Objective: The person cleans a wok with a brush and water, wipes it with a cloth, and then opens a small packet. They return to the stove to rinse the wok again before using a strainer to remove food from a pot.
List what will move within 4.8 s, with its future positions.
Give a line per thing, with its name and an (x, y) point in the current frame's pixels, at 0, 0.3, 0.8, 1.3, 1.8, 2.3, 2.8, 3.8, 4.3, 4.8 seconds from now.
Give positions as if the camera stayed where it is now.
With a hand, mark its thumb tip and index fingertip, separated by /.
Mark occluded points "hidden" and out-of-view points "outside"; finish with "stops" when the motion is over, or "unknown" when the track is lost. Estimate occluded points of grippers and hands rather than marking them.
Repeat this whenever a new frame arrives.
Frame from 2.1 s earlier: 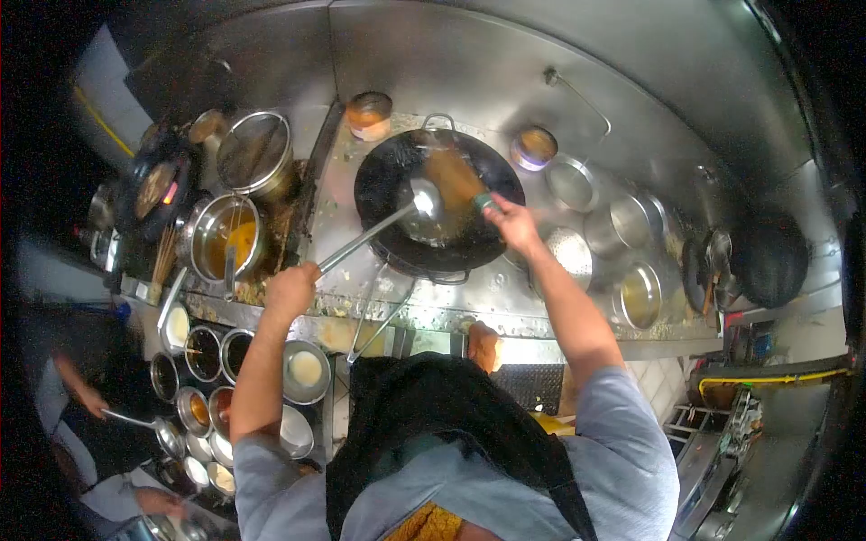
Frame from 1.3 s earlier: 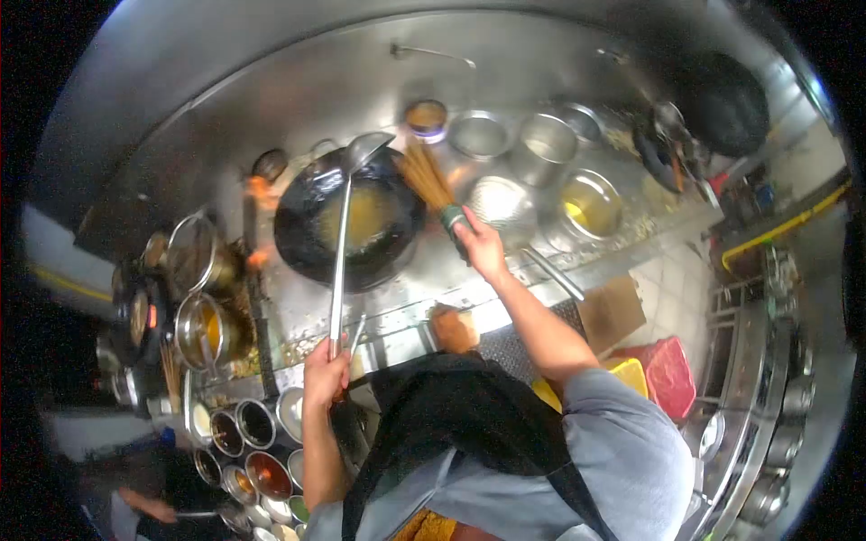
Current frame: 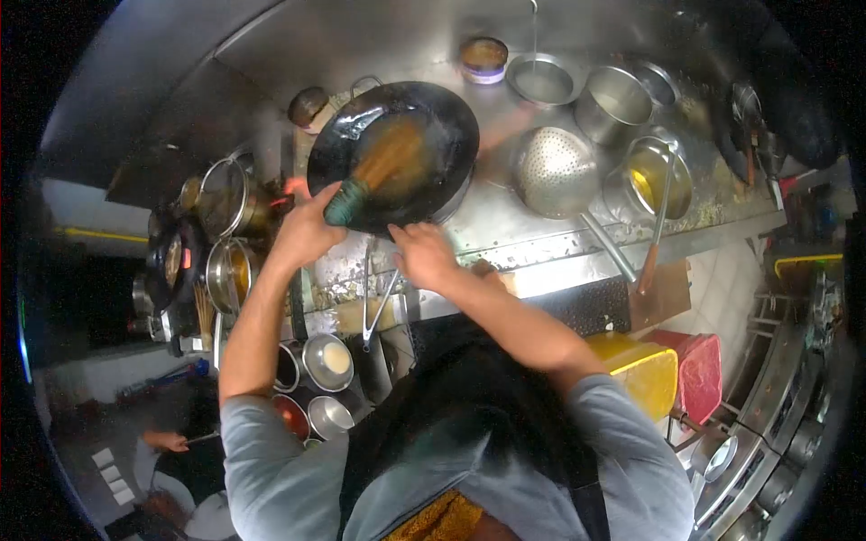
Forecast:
black wok: (394, 156) (395, 158) (395, 157) (398, 153) (395, 154) (394, 156) (397, 156) (396, 160) (397, 168) (400, 194)
bamboo wok brush with green handle: (371, 172) (401, 135) (433, 158) (406, 202) (391, 208) (393, 194) (370, 171) (316, 97) (297, 147) (280, 324)
left hand: (341, 227)/(336, 178) (390, 155)/(386, 139) (405, 188)/(411, 158) (372, 214)/(387, 191) (362, 237)/(372, 211) (366, 230)/(377, 209) (367, 202)/(364, 198) (314, 125)/(296, 105) (308, 196)/(274, 176) (310, 377)/(281, 368)
right hand: (398, 248)/(396, 223) (395, 241)/(400, 238) (397, 239)/(397, 237) (400, 245)/(402, 244) (397, 242)/(400, 246) (393, 240)/(399, 241) (390, 241)/(399, 241) (391, 246)/(395, 246) (407, 249)/(409, 248) (404, 290)/(422, 286)

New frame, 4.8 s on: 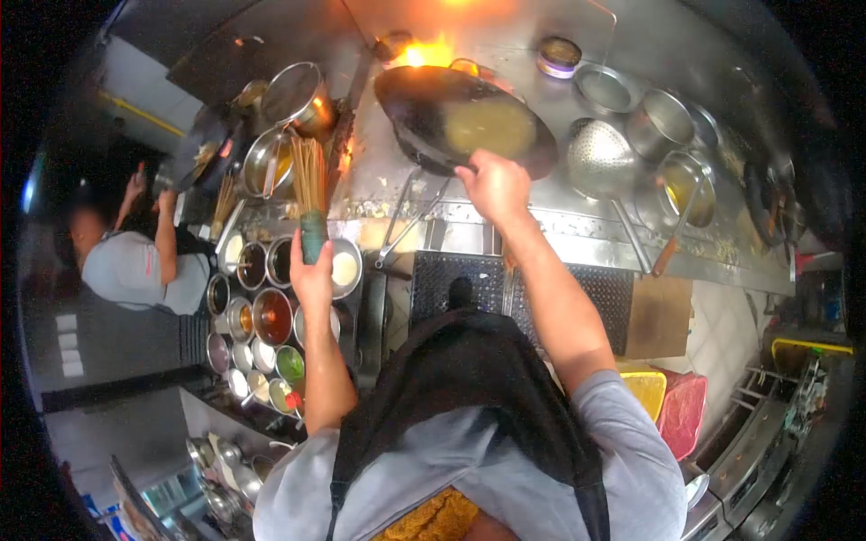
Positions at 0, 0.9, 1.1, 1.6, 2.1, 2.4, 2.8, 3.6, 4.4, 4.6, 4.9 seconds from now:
black wok: (465, 122) (467, 93) (456, 115) (461, 103) stops
long metal ladle with wooden grip: (685, 214) (685, 214) (685, 214) (685, 214) (667, 149) (628, 115) (634, 97) (576, 117) (628, 101) (635, 98) (596, 85)
bamboo wok brush with green handle: (311, 200) (379, 195) (381, 190) (378, 182) (384, 192) (384, 192) (384, 192) (384, 192) (384, 192) (384, 192) (380, 182)
left hand: (328, 240)/(301, 227) (383, 224)/(364, 208) (383, 222)/(372, 202) (394, 213)/(397, 203) (426, 226)/(428, 220) (438, 269)/(439, 261) (468, 195)/(467, 187) (452, 214)/(452, 204) (414, 284)/(415, 276) (404, 253)/(406, 245) (384, 214)/(375, 197)
right hand: (459, 169)/(477, 171) (460, 123)/(478, 127) (432, 160)/(444, 158) (583, 170)/(597, 161) (641, 185)/(640, 188) (625, 132)/(626, 134) (653, 115)/(649, 115) (617, 158)/(607, 153) (645, 107)/(646, 110) (661, 111)/(656, 111) (653, 122)/(629, 119)

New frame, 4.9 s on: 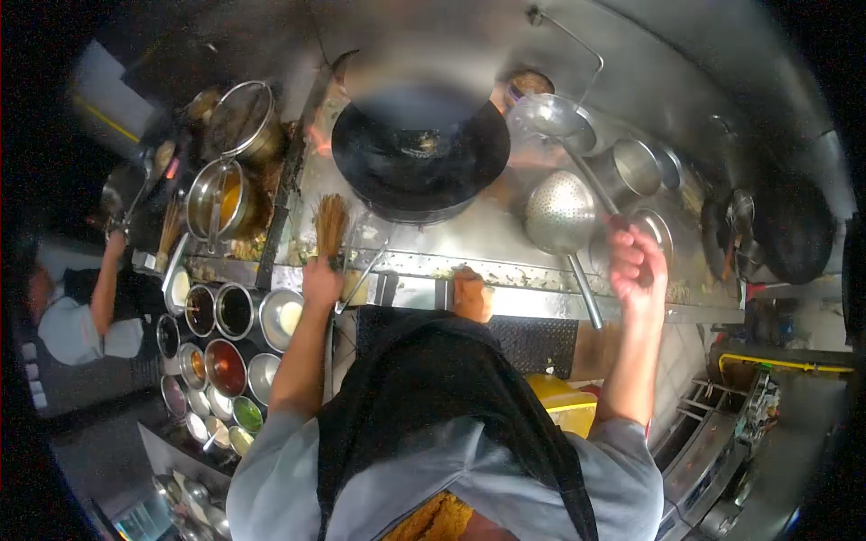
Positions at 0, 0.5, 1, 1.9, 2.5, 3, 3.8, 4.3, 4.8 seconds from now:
long metal ladle with wooden grip: (579, 162) (554, 233) (654, 278) (636, 263) stops
bamboo wok brush with green handle: (330, 233) (327, 234) (352, 178) (407, 129) (423, 152) (427, 157) (416, 165) (371, 145) (332, 228)
left hand: (335, 271)/(325, 250) (336, 275)/(314, 247) (346, 209)/(339, 156) (382, 135)/(400, 132) (415, 139)/(423, 129) (408, 152)/(417, 141) (391, 173)/(411, 151) (352, 183)/(345, 153) (340, 266)/(326, 242)
right hand: (636, 226)/(611, 216) (543, 303)/(553, 278) (617, 311)/(627, 307) (524, 403)/(545, 396) (467, 444)/(477, 448) (488, 432)/(503, 428) (475, 448)/(484, 445) (491, 425)/(507, 414) (498, 361)/(503, 355)

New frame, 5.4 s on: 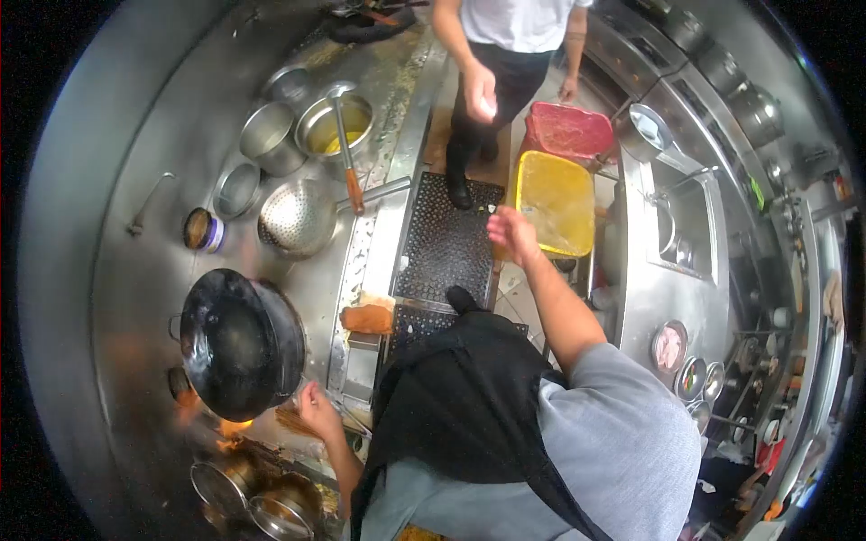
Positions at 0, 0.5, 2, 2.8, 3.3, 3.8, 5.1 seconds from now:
small white and gold packet: hidden (555, 204) (518, 257) (637, 294) (661, 290) (657, 291) (665, 321)
left hand: (314, 388)/(311, 381) (395, 345)/(395, 339) (522, 267)/(525, 253) (634, 302)/(635, 291) (655, 294)/(653, 287) (652, 293)/(651, 285) (658, 322)/(661, 315)
right hand: (505, 205)/(497, 206) (564, 179)/(543, 177) (555, 274)/(551, 274) (640, 308)/(652, 290) (677, 300)/(680, 295) (673, 294)/(674, 289) (678, 326)/(679, 321)

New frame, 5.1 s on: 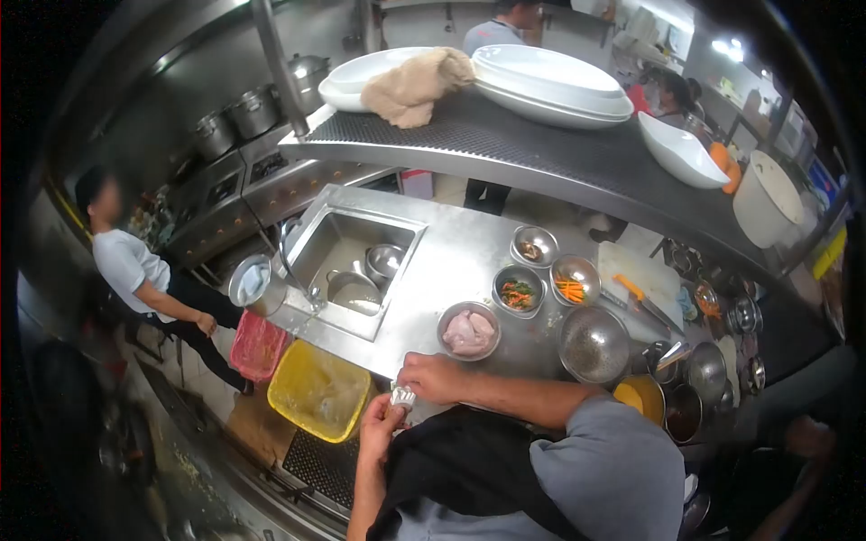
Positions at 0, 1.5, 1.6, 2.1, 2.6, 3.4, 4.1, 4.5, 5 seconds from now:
small white and gold packet: (402, 398) (400, 399) (400, 398) (392, 385) (390, 367) (392, 369) (394, 365) (414, 364) (418, 402)
thin white cigarette-like stick: hidden hidden hidden hidden (392, 352) (448, 222) hidden hidden hidden
left hand: (402, 406)/(399, 393) (400, 408)/(398, 397) (399, 407)/(397, 395) (392, 396)/(391, 385) (392, 377)/(387, 361) (390, 380)/(389, 366) (393, 374)/(393, 362) (414, 373)/(411, 357) (416, 407)/(420, 381)
right hand: (410, 383)/(406, 380) (410, 393)/(407, 385) (408, 389)/(406, 382) (403, 373)/(399, 364) (399, 347)/(397, 337) (459, 221)/(461, 214) (472, 246)/(470, 241) (426, 351)/(421, 347) (437, 416)/(432, 381)

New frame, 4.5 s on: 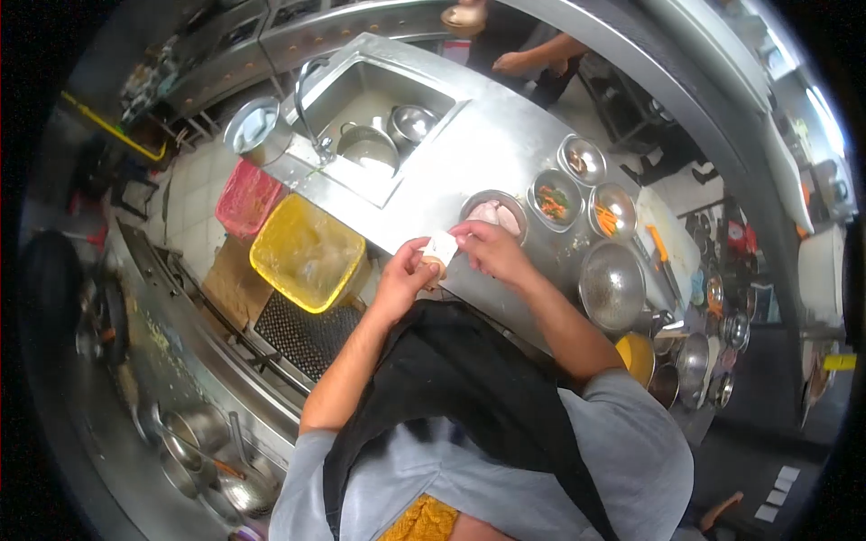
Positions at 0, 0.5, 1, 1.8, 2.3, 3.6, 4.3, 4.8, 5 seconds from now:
small white and gold packet: (437, 252) (436, 301) (447, 328) (539, 299) hidden hidden hidden hidden hidden
left hand: (436, 263)/(435, 242) (431, 306)/(443, 276) (444, 329)/(452, 308) (526, 322)/(574, 292) unknown
right hand: (457, 240)/(451, 233) (455, 323)/(460, 280) (458, 348)/(466, 312) (541, 300)/(555, 264) (652, 287)/(655, 265) (298, 400)/(289, 389) (309, 406)/(306, 406) (287, 460)/(289, 458) (317, 524)/(322, 522)

